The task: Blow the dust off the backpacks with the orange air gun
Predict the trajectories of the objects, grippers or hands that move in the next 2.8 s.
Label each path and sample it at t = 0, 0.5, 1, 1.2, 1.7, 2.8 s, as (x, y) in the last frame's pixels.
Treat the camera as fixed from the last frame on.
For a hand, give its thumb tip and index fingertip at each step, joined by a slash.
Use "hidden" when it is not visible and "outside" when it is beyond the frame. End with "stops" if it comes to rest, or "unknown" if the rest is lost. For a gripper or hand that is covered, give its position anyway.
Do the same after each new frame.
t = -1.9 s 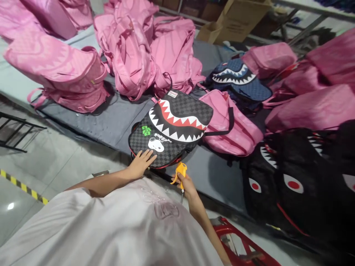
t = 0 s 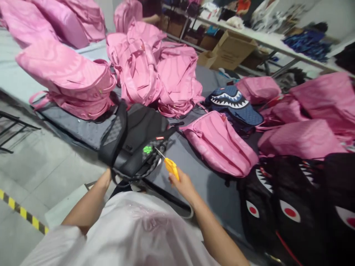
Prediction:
black checkered shark-mouth backpack: hidden (160, 138) (162, 146) (162, 147) (162, 146) (157, 138)
orange air gun: (171, 168) (178, 160) (173, 148) (171, 144) (180, 149) (220, 163)
right hand: (167, 172)/(167, 171) (178, 159)/(174, 162) unknown

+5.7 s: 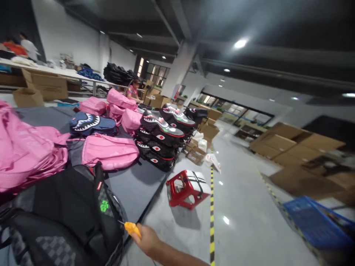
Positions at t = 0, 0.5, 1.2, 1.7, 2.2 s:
black checkered shark-mouth backpack: (64, 218) (64, 218) (74, 211) (81, 209) (82, 217)
orange air gun: (132, 229) (153, 242) (148, 255) (151, 250) (123, 226)
right hand: (134, 237)/(135, 234) (153, 246)/(152, 245) (151, 264)/(152, 265) (153, 263)/(152, 261) (127, 234)/(121, 229)

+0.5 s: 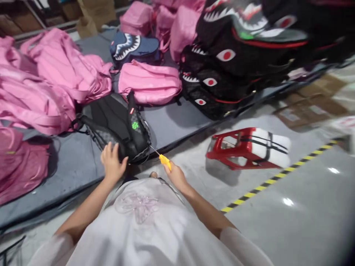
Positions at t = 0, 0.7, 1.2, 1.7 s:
orange air gun: (165, 162) (158, 166) (161, 165) (143, 143)
left hand: (127, 157)/(119, 145) (136, 152)/(131, 147) (130, 148)/(130, 149) (129, 165)/(129, 168)
right hand: (164, 164)/(165, 163) (158, 171)/(160, 172) (159, 171)/(160, 170) (144, 149)/(141, 145)

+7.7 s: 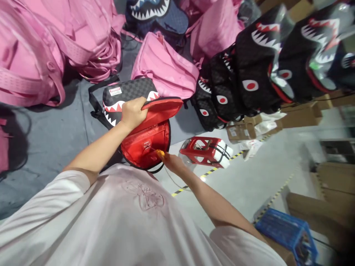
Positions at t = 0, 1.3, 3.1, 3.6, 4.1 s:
black checkered shark-mouth backpack: (139, 122) (143, 123) (239, 92) (338, 104) outside
orange air gun: (161, 154) hidden hidden (328, 211) (326, 208)
left hand: (144, 107)/(145, 106) (144, 119)/(147, 114) (243, 112)/(223, 98) unknown

